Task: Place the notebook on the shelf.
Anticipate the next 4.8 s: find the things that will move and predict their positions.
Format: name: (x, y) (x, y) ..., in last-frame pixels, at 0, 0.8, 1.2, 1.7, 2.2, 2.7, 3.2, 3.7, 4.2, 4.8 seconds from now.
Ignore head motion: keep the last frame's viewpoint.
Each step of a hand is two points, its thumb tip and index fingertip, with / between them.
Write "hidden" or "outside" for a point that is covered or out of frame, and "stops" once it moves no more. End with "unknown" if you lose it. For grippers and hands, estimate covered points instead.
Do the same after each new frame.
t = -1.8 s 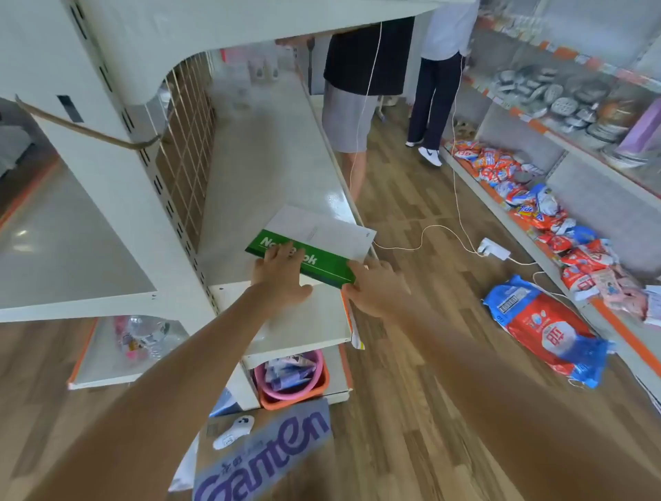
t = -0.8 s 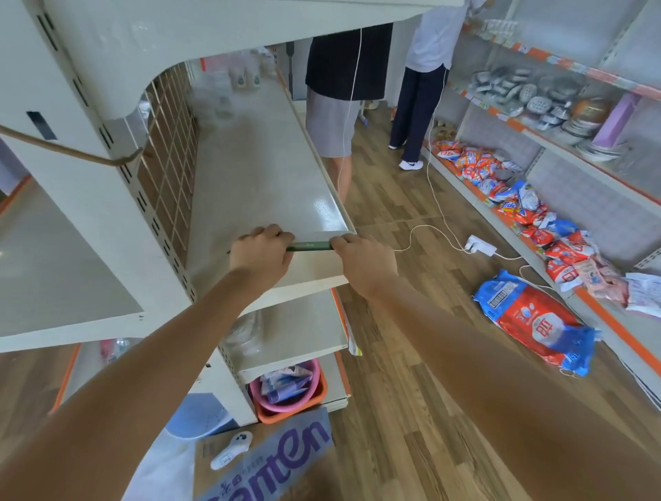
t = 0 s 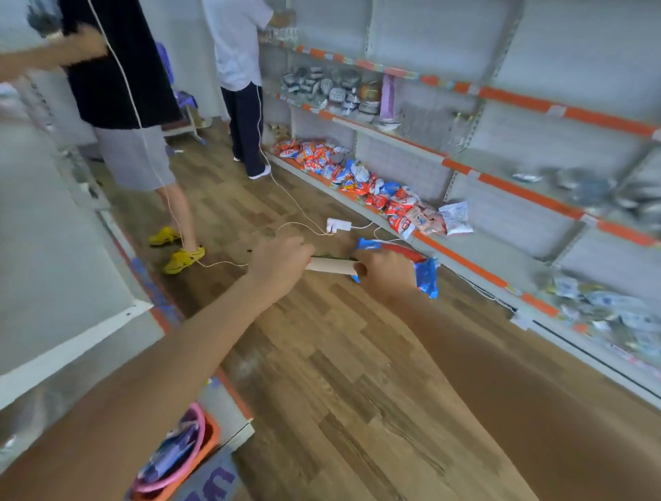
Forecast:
green and white notebook: (325, 265) (532, 258) (521, 204) (549, 177) (571, 158) (565, 145) (550, 118) (540, 98) (532, 90) (520, 95)
left hand: (300, 258)/(296, 257) (546, 259)/(541, 259) (569, 190)/(564, 197) (571, 172)/(574, 167) (579, 145)/(590, 141) (575, 130)/(579, 125) (545, 105)/(551, 99) (531, 94)/(532, 84) (528, 83)/(531, 74) (519, 84)/(520, 76)
right hand: (360, 261)/(356, 257) (613, 284)/(603, 285) (588, 217)/(573, 203) (580, 191)/(574, 173) (603, 169)/(603, 164) (602, 145)/(603, 148) (574, 120)/(579, 118) (557, 98)/(561, 97) (553, 87)/(557, 87) (542, 90)/(546, 91)

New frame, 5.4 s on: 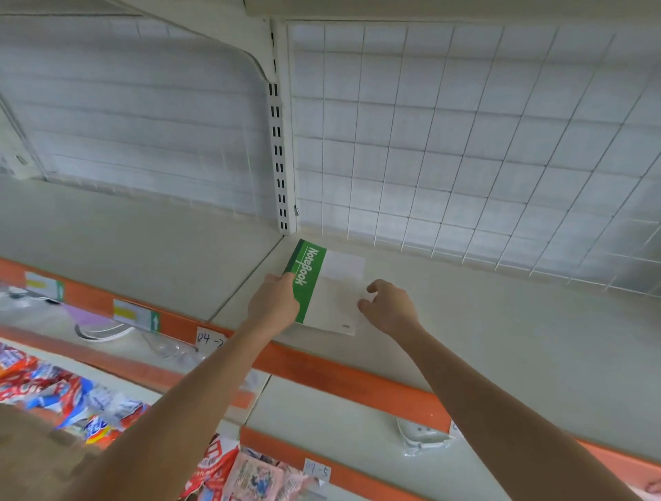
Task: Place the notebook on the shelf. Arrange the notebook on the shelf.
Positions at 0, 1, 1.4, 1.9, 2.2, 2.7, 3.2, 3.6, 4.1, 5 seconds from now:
green and white notebook: (324, 287) (304, 263) stops
left hand: (288, 293)/(291, 275) (353, 289)/(347, 276) (477, 336)/(462, 321) outside outside outside outside/(638, 271) (646, 314)/(614, 319) outside outside
right hand: (362, 298)/(370, 284) (403, 306)/(413, 301) (527, 348)/(539, 343) outside outside outside outside outside outside outside

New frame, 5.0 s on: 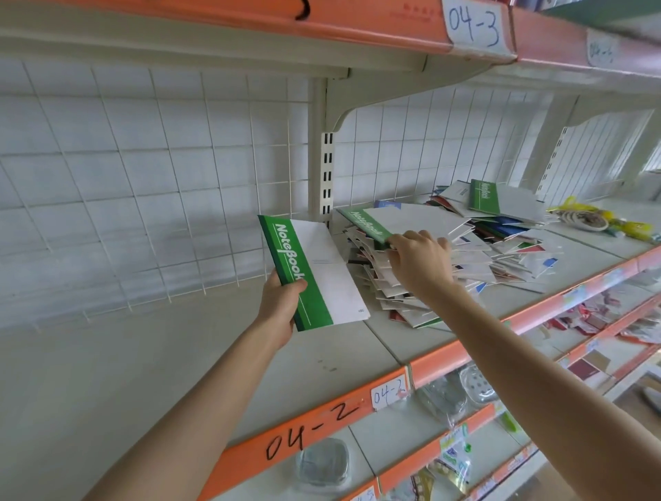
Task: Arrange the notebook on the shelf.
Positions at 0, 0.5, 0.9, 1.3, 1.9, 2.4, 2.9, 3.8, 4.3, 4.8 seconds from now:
green and white notebook: (314, 273) (299, 285) (280, 280) (299, 272) (306, 276) hidden hidden hidden hidden hidden
green and white notebook: (405, 222) (304, 277) (317, 281) (357, 266) (364, 274) hidden hidden hidden hidden hidden
blue and white notebook: (390, 205) (390, 205) (390, 205) (443, 225) (483, 240) (473, 267) (457, 280) (435, 280) (409, 289) (355, 298)
green and white notebook: hidden hidden hidden hidden (527, 224) (527, 224) (472, 224) (457, 278) (442, 286) (397, 329)
red and white notebook: hidden hidden hidden hidden hidden (404, 211) (404, 211) (445, 221) (428, 221) (336, 241)
left hand: (305, 283)/(302, 265) (281, 262)/(301, 271) (301, 287)/(304, 271) (324, 276)/(326, 259) (332, 278)/(332, 265) (344, 278)/(332, 268) (342, 290)/(328, 274) (345, 296)/(336, 287) (330, 297)/(318, 290) (292, 298)/(284, 294)
right hand: (391, 244)/(389, 240) (301, 301)/(298, 291) (343, 265)/(340, 265) (386, 243)/(385, 232) (383, 276)/(370, 255) (379, 314)/(361, 304) (401, 245)/(398, 241) (405, 239)/(394, 229) (436, 230)/(424, 222) (416, 222)/(400, 229)

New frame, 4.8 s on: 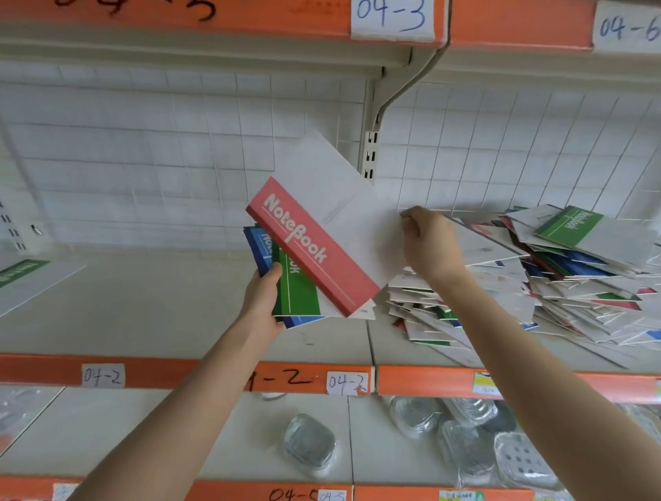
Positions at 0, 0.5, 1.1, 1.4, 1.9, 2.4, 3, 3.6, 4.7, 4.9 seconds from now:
blue and white notebook: (260, 249) (260, 257) (270, 268) (227, 279) (90, 295) outside outside outside (30, 255) (45, 255)
green and white notebook: (302, 292) (266, 249) (281, 265) (211, 274) (61, 293) hidden hidden hidden outside outside
red and white notebook: (328, 224) (322, 279) (332, 285) (280, 313) (148, 324) (66, 353) (94, 294) (78, 295) (127, 289) (138, 288)
green and white notebook: (477, 242) (454, 239) (387, 219) (314, 263) (208, 295) (104, 291) (37, 291) (1, 291) stops
left hand: (281, 265)/(283, 262) (301, 277)/(291, 269) (308, 283)/(297, 275) (261, 280)/(261, 284) (158, 307)/(153, 298) (72, 298)/(66, 289) (1, 310)/(2, 288) (10, 310)/(13, 303) (72, 281)/(73, 258) (74, 278)/(75, 257)
right hand: (411, 221)/(397, 227) (406, 255)/(409, 237) (433, 209)/(416, 211) (388, 240)/(369, 242) (240, 302)/(248, 306) (126, 301)/(143, 294) (103, 298)/(107, 286) (92, 298)/(98, 287) (154, 301)/(145, 297) (166, 300)/(158, 294)

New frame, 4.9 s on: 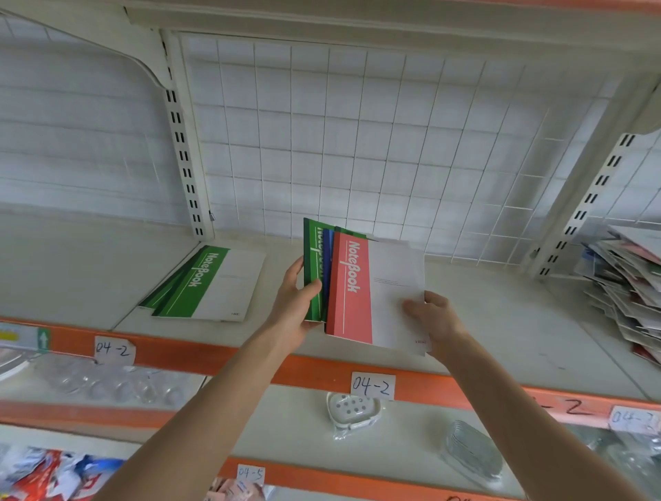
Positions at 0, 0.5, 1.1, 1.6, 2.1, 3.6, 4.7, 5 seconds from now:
green and white notebook: hidden hidden hidden hidden hidden hidden (178, 292) (164, 284)
green and white notebook: (314, 258) (280, 271) hidden hidden hidden hidden (209, 292) (220, 294)
blue and white notebook: (327, 258) (297, 271) (259, 266) (250, 263) (231, 261) (139, 307) (277, 289) (305, 299)
green and white notebook: (349, 232) (310, 235) (245, 283) (236, 278) (220, 291) (200, 277) (119, 292) (119, 292)
red and white notebook: (377, 292) (348, 296) (322, 298) (317, 294) (321, 294) (384, 315) stops
left hand: (324, 279)/(314, 255) (280, 292)/(276, 261) (278, 290)/(280, 286) (267, 284)/(272, 283) (254, 287)/(254, 278) (104, 314)/(93, 304) (207, 294)/(211, 286) (198, 297)/(200, 286)
right hand: (402, 307)/(398, 301) (378, 309)/(370, 297) (357, 307)/(357, 293) (349, 303)/(352, 291) (345, 308)/(351, 296) (254, 279)/(260, 273) (299, 303)/(313, 296) (330, 312)/(339, 298)

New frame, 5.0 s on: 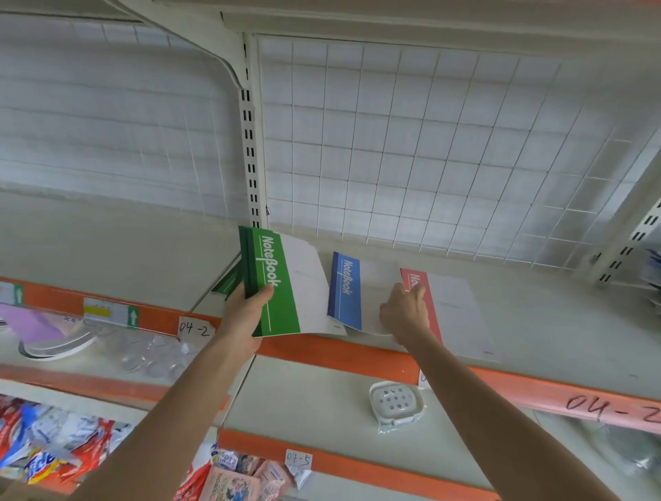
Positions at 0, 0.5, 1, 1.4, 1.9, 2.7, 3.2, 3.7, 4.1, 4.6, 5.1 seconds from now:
green and white notebook: (249, 271) (236, 270) (242, 269) (210, 283) (223, 270) (277, 273) (278, 274) hidden hidden hidden hidden
green and white notebook: (292, 283) (289, 280) (299, 272) (303, 274) (291, 275) hidden hidden hidden hidden hidden hidden
left hand: (274, 284)/(274, 274) (265, 292)/(266, 276) (266, 280)/(268, 267) (203, 304)/(197, 282) (207, 295)/(201, 272) (308, 298)/(305, 288) (377, 300)/(365, 279) (618, 330)/(589, 304) outside outside outside
right hand: (390, 306)/(397, 293) (380, 301)/(389, 294) (330, 285)/(337, 283) (329, 276)/(334, 271) (312, 282)/(325, 273) (361, 298)/(366, 285) (433, 313)/(437, 299) outside outside outside outside

